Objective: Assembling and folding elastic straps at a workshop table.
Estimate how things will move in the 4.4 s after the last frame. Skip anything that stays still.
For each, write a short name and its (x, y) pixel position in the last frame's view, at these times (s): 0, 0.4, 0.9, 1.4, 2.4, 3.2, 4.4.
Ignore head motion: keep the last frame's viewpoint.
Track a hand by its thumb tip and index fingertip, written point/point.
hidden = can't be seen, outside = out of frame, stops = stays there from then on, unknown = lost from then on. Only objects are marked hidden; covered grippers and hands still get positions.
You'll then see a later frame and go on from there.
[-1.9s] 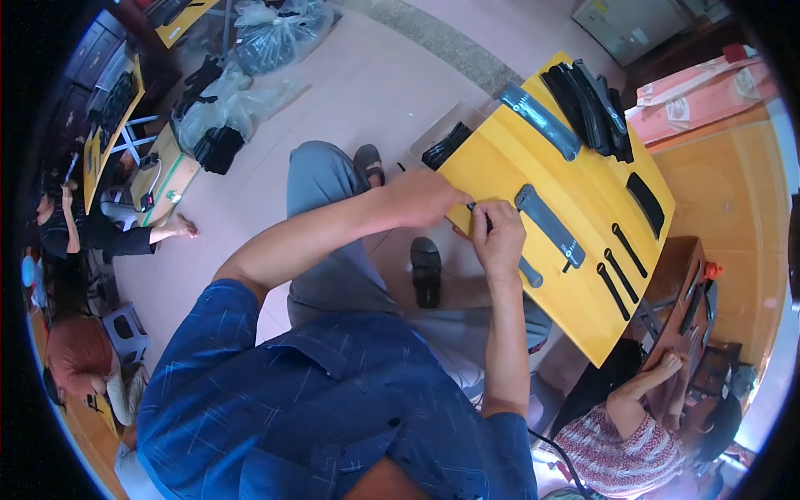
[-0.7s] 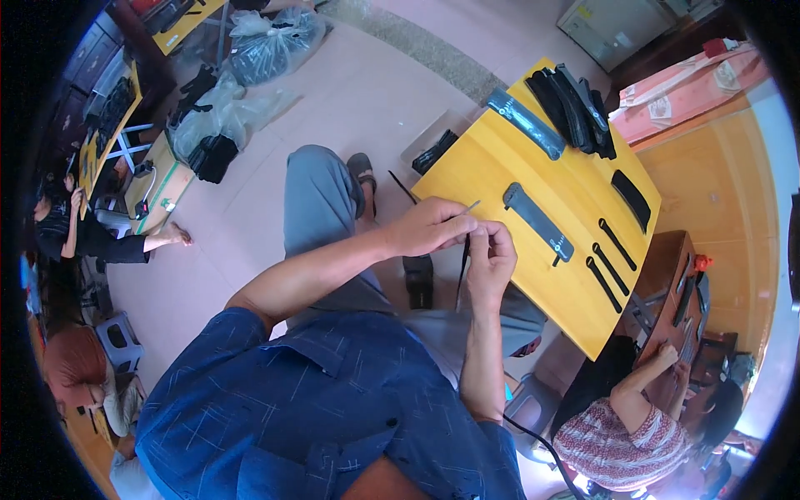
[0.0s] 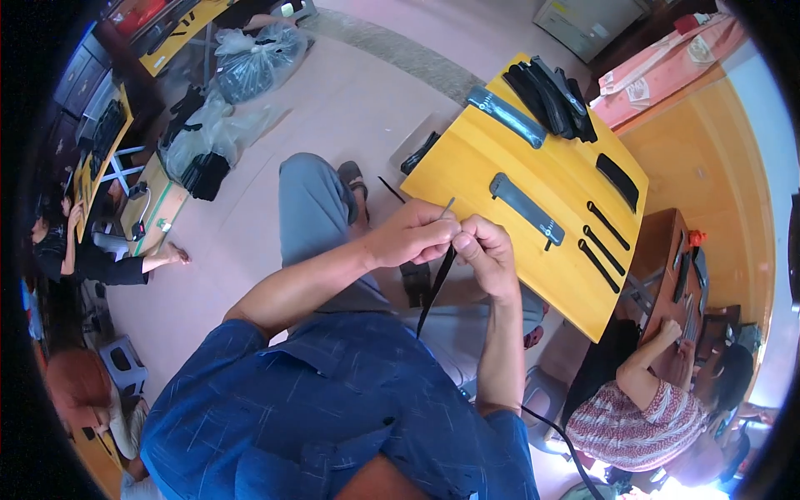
yellow-handled screwdriver: (446, 209) (373, 194) (250, 164) (305, 170) (445, 153) (494, 126) (494, 126)
black strap with logo: (439, 280) (414, 172) (275, 149) (330, 160) (505, 268) (515, 273) (510, 233)
black strap with logo: (436, 285) (539, 240) (582, 302) (581, 298) stops
left hand: (456, 226)/(439, 249) (359, 145)/(358, 172) (233, 120)/(238, 144) (298, 116)/(301, 146) (454, 158)/(449, 157) (486, 175)/(495, 161) (474, 203)/(469, 209)
right hand: (455, 234)/(459, 248) (595, 263)/(584, 267) (622, 311)/(611, 316) (612, 319)/(614, 330) (509, 257)/(503, 254) (534, 278)/(536, 275) (550, 262)/(550, 258)

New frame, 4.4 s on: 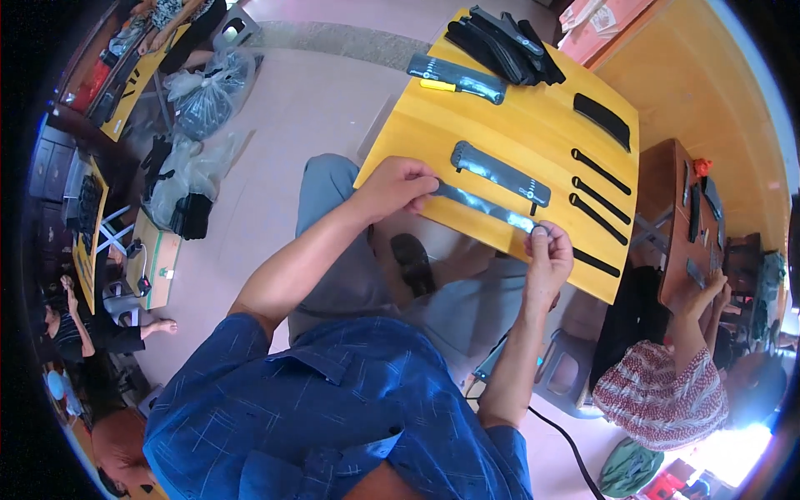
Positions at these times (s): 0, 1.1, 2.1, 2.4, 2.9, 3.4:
black strap with logo: (485, 206) (497, 190) stops
left hand: (436, 183)/(433, 190) (450, 167)/(442, 171) stops
right hand: (539, 229)/(538, 224) (550, 213)/(550, 212) stops

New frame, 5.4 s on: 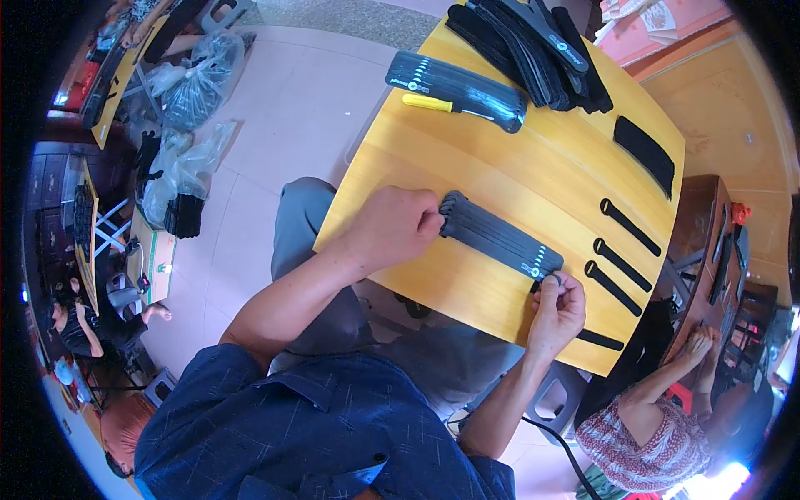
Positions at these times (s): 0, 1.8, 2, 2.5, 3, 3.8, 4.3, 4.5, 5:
black strap with logo: (492, 247) (498, 235) (501, 230) (496, 241) stops
left hand: (439, 219)/(424, 220) (442, 205)/(432, 206) (444, 199)/(432, 198) (424, 203)/(422, 203) (449, 284)/(479, 257) (443, 282)/(445, 219) (455, 276)/(463, 214) (434, 260)/(434, 197) (437, 273)/(452, 227)
right hand: (552, 276)/(554, 276) (552, 260)/(551, 263) (552, 255)/(553, 259) (554, 269)/(583, 262) (482, 256)/(506, 225) (477, 263)/(505, 229) (497, 271)/(539, 247) (503, 274)/(549, 256) (458, 266)/(501, 237)

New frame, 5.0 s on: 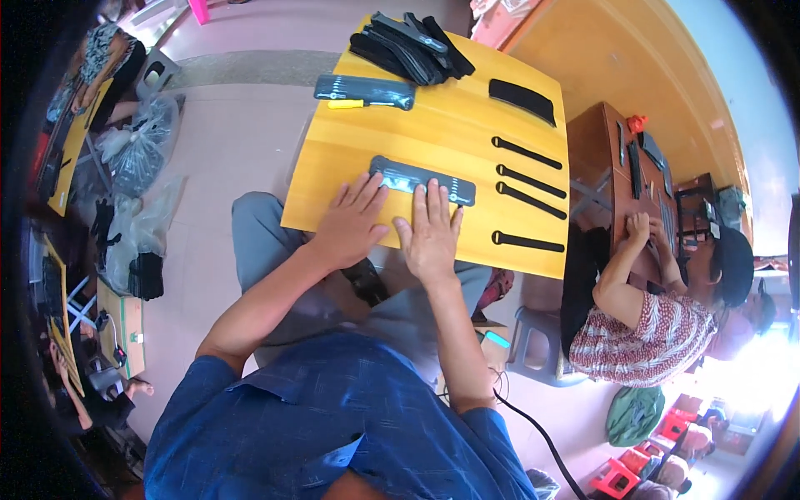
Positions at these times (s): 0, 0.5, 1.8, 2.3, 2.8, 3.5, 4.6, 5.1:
black strap with logo: (529, 242) (529, 242) (529, 242) (529, 242) (536, 248) (419, 277) (414, 213) (417, 198)
left hand: (381, 230)/(382, 190) (380, 231)/(380, 189) (375, 242)/(374, 198) (376, 238)/(379, 194) (370, 292)/(376, 261) (413, 288)/(416, 266) (363, 196)/(359, 199) (367, 185)/(362, 189)
right hand: (397, 221)/(423, 188) (410, 229)/(447, 200) (380, 242)/(414, 196) (439, 237)/(474, 207) (473, 251)/(503, 230) (428, 277)/(442, 230) (460, 232)/(459, 235) (475, 208)/(471, 209)

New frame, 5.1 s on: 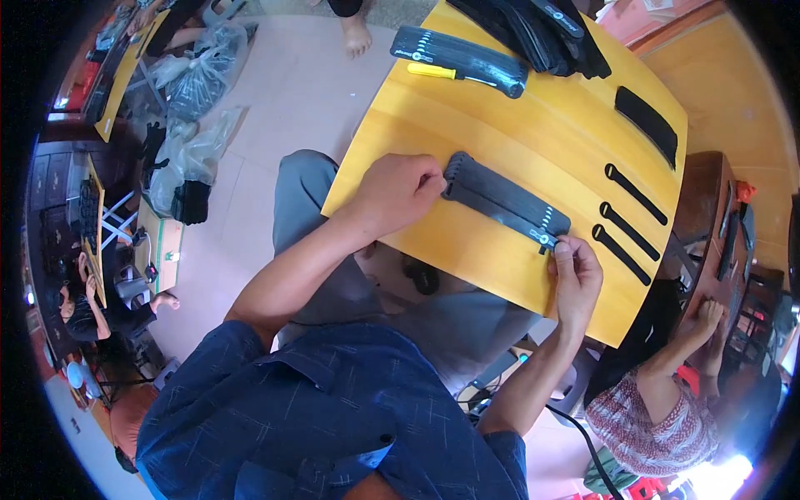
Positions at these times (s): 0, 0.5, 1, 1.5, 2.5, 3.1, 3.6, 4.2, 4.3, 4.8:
right hand: (560, 244)/(555, 242) (559, 242)/(554, 242) (560, 237)/(555, 238) (561, 234)/(556, 237) (559, 236)/(556, 240) (561, 234)/(557, 240) (558, 234)/(554, 240) (557, 232)/(555, 239) (557, 232)/(555, 239) (556, 236)/(577, 240)

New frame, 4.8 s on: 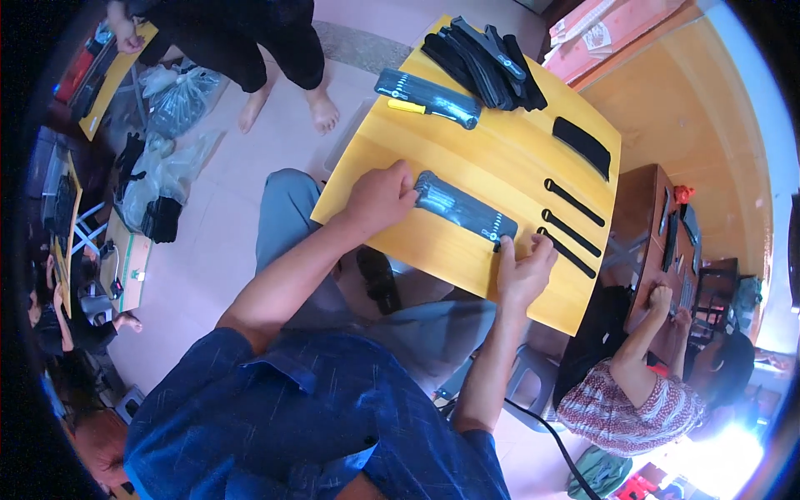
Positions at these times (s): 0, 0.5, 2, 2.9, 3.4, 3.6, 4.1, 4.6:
black strap with logo: (568, 252) (568, 252) (568, 252) (568, 252) (563, 267) (539, 293) (468, 294) (438, 257)
left hand: (410, 196)/(406, 187) (447, 262)/(465, 226) (419, 237)/(421, 184) (409, 239)/(422, 199) (410, 289)/(430, 260) (418, 298)/(438, 271) (442, 298)/(455, 277) (417, 243)/(414, 242)
right hand: (509, 242)/(528, 244) (449, 249)/(468, 216) (473, 262)/(499, 239) (492, 269)/(521, 248) (529, 267)/(549, 254) (500, 297)/(527, 279) (484, 301)/(487, 296) (453, 278)/(456, 264)

